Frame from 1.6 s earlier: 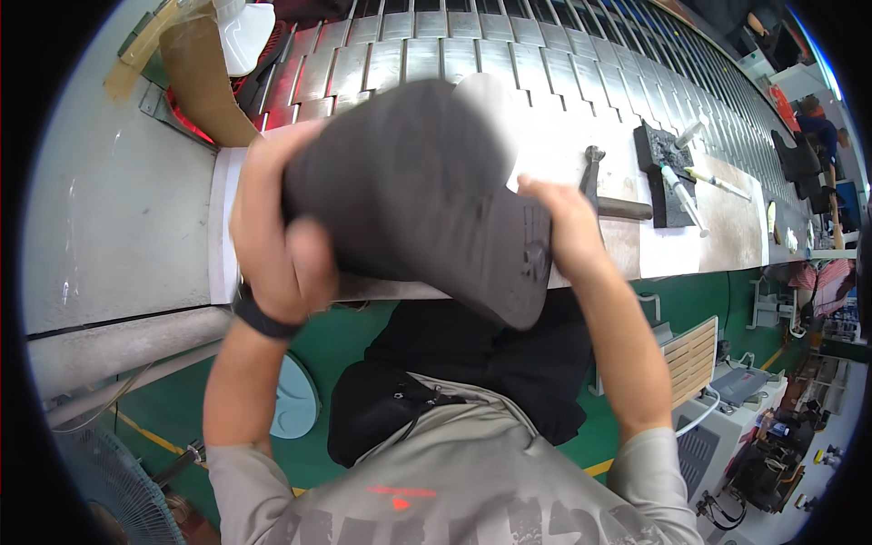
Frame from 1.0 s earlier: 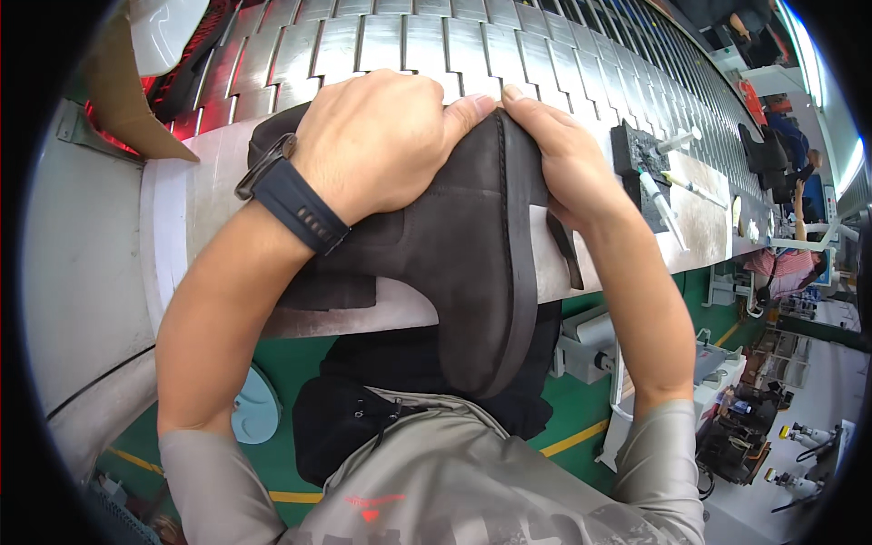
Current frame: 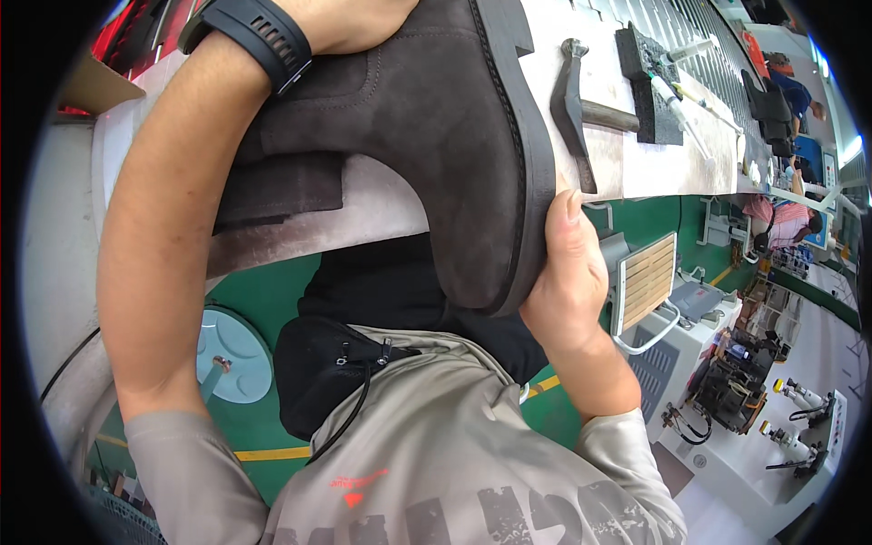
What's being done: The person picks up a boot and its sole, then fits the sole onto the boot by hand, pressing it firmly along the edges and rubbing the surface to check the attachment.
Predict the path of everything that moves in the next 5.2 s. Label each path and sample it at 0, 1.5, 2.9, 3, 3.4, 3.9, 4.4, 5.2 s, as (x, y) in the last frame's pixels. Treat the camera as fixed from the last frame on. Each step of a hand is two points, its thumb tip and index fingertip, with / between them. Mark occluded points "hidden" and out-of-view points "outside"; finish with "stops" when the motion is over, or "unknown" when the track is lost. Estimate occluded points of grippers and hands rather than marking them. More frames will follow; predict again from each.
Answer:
dark suede boot with attached sole: (422, 136) (399, 142) outside outside outside outside stops
black rubber sole: hidden hidden hidden hidden hidden hidden (360, 3) (317, 101)
left hand: outside (457, 304)/(553, 122) unknown
right hand: (571, 177)/(503, 130) (600, 88)/(554, 62) (457, 136)/(464, 96) (450, 149)/(459, 107) (423, 194)/(435, 145) (423, 203)/(433, 162) (454, 159)/(480, 103) (403, 202)/(418, 185)

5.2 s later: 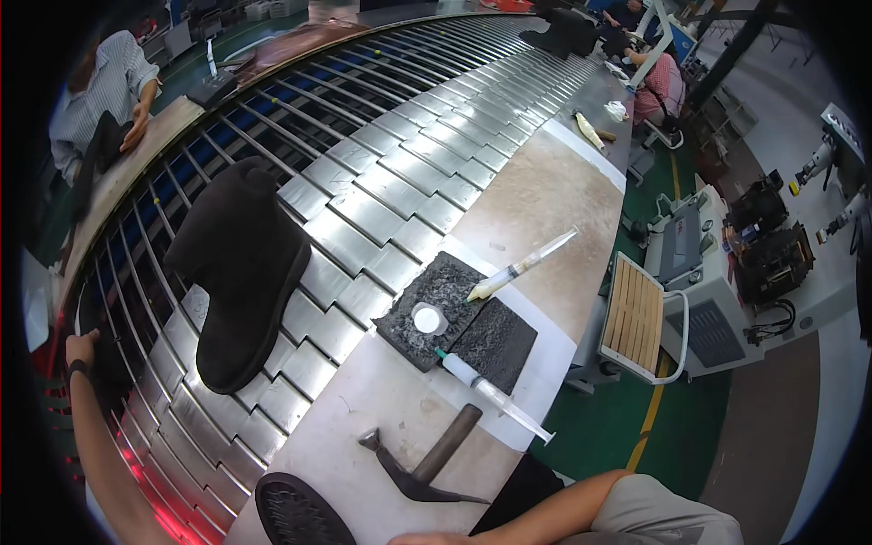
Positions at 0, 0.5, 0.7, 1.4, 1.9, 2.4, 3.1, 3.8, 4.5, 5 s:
black rubber sole: (302, 518) (302, 518) (302, 518) (302, 518) (302, 518) (300, 541) outside outside outside outside
dark suede zippered boot upper: (63, 413) hidden hidden outside outside (505, 526) (506, 544) outside outside outside
right hand: outside outside outside outside (524, 531)/(495, 541) (496, 513)/(478, 512) outside/(467, 525) (496, 541)/outside outside outside

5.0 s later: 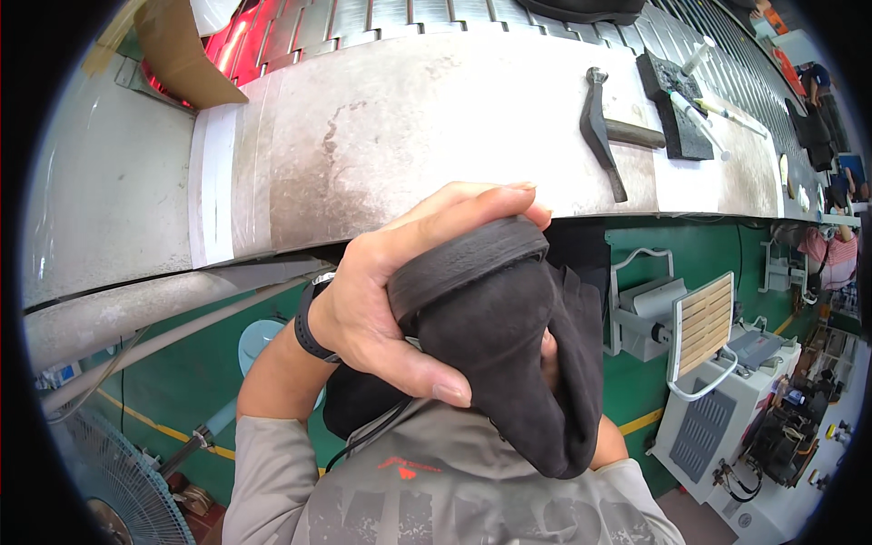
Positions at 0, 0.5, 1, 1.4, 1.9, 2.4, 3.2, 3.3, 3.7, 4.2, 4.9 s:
black rubber sole: (463, 262) (468, 260) (475, 246) (491, 231) (511, 268) (554, 212) (547, 190) (544, 187) (572, 183) (637, 20) outside
dark suede zippered boot upper: (507, 357) (509, 357) (518, 346) (533, 344) (549, 357) (564, 320) (566, 313) (561, 313) (555, 344) (546, 183) (501, 86)
left hand: (458, 423)/(522, 191) (457, 419)/(521, 193) (479, 389)/(530, 179) (526, 342)/(534, 163) (541, 335)/(578, 190) (534, 268)/(545, 183) (522, 253)/(518, 181) (521, 255)/(507, 168) (572, 317)/(546, 75) (560, 199)/(545, 26) (530, 112)/outside
right hand: (544, 314)/(534, 254) (535, 314)/(519, 263) (505, 314)/(469, 294) (499, 321)/(458, 315) (538, 297)/(482, 302) (505, 296)/(481, 312) (511, 291)/(492, 295) (524, 292)/(502, 289) (524, 296)/(552, 251) (492, 161)/(532, 124) outside

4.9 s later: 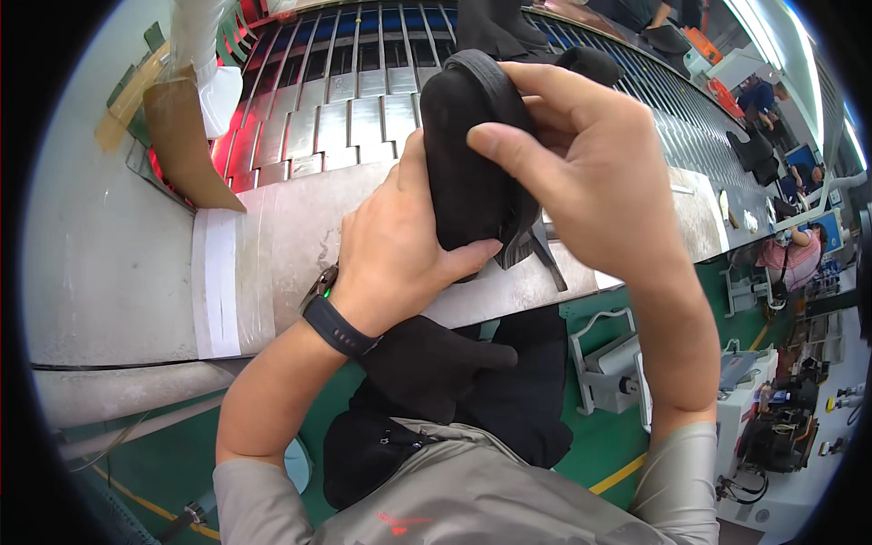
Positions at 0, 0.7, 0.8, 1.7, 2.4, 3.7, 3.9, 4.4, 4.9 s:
black rubber sole: (515, 150) (513, 162) (510, 178) (489, 143) (488, 174) (524, 150) (524, 146) (540, 166) (498, 333)
dark suede zippered boot upper: (461, 232) (462, 219) (462, 213) (440, 243) (432, 257) (478, 196) (479, 187) (485, 202) (400, 332)
left hand: (482, 240)/(425, 125) (487, 231)/(416, 120) (487, 229)/(416, 118) (469, 206)/(423, 114) (466, 215)/(433, 118) (484, 249)/(418, 130) (480, 249)/(419, 130) (480, 257)/(422, 136) (351, 241)/(392, 240)
right hand: (492, 133)/(494, 74) (496, 120)/(499, 83) (497, 117)/(503, 82) (475, 151)/(484, 96) (461, 182)/(464, 136) (502, 42)/(495, 112) (505, 34)/(498, 119) (495, 33)/(498, 110) (491, 415)/(510, 290)

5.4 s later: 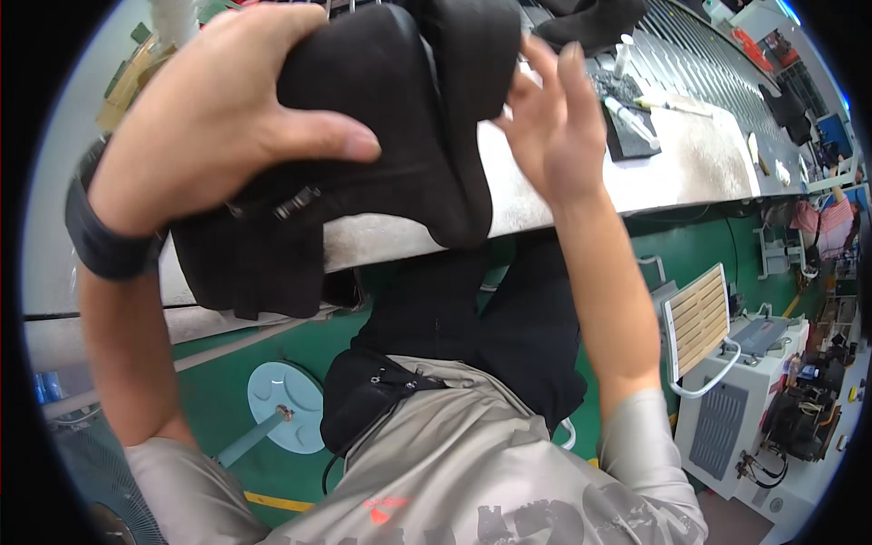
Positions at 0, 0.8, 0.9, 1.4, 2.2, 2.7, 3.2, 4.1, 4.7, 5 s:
black rubber sole: (471, 95) (478, 122) (470, 129) (469, 148) (451, 131) (450, 101) (462, 106) (447, 74) (500, 66) (568, 120)
dark suede zippered boot upper: (347, 170) (354, 167) (351, 162) (357, 161) (355, 155) (354, 145) (357, 148) (365, 96) (438, 95) (480, 159)
left hand: (348, 131)/(315, 37) (360, 121)/(331, 49) (362, 114)/(334, 43) (375, 98)/(339, 45) (389, 100)/(353, 62) (370, 88)/(343, 29) (378, 101)/(349, 38) (387, 131)/(324, 52) (425, 184)/(378, 57) (490, 248)/(415, 105)
right hand: (572, 52)/(491, 33) (586, 26)/(531, 5) outside (423, 209)/(453, 135) (431, 171)/(459, 109) (440, 137)/(454, 95) outside outside (501, 11)/outside (575, 142)/(530, 65)

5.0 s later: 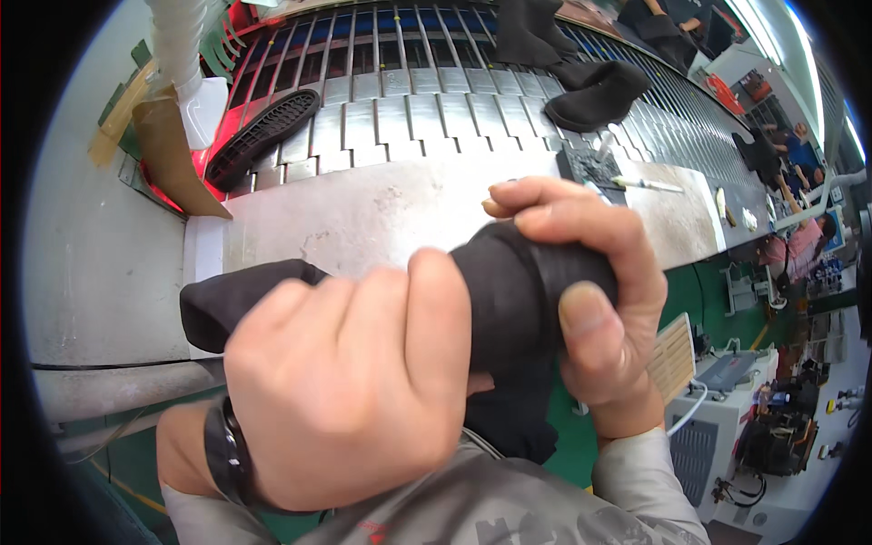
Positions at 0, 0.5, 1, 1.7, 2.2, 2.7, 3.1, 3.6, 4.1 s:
black rubber sole: (561, 279) (565, 387) (553, 376) (419, 299) (423, 323) (429, 308) (423, 304) (451, 269) (460, 229)
dark suede zippered boot upper: (484, 307) (463, 430) (453, 425) (350, 254) (363, 252) (367, 254) (361, 248) (351, 229) (361, 229)
left hand: (483, 364)/(431, 255) (517, 453)/(510, 433) (530, 468)/(538, 451) (389, 365)/(365, 297) (423, 360)/(378, 298) (405, 345)/(380, 308) (411, 358)/(370, 300) (424, 315)/(404, 225) (445, 287)/(409, 211)
right hand: (565, 301)/(536, 217) (596, 437)/(596, 413) (591, 443)/(602, 423) (436, 340)/(410, 288) (440, 334)/(417, 301) (460, 299)/(433, 262) (456, 288)/(441, 273) (454, 298)/(445, 213) (461, 276)/(480, 160)

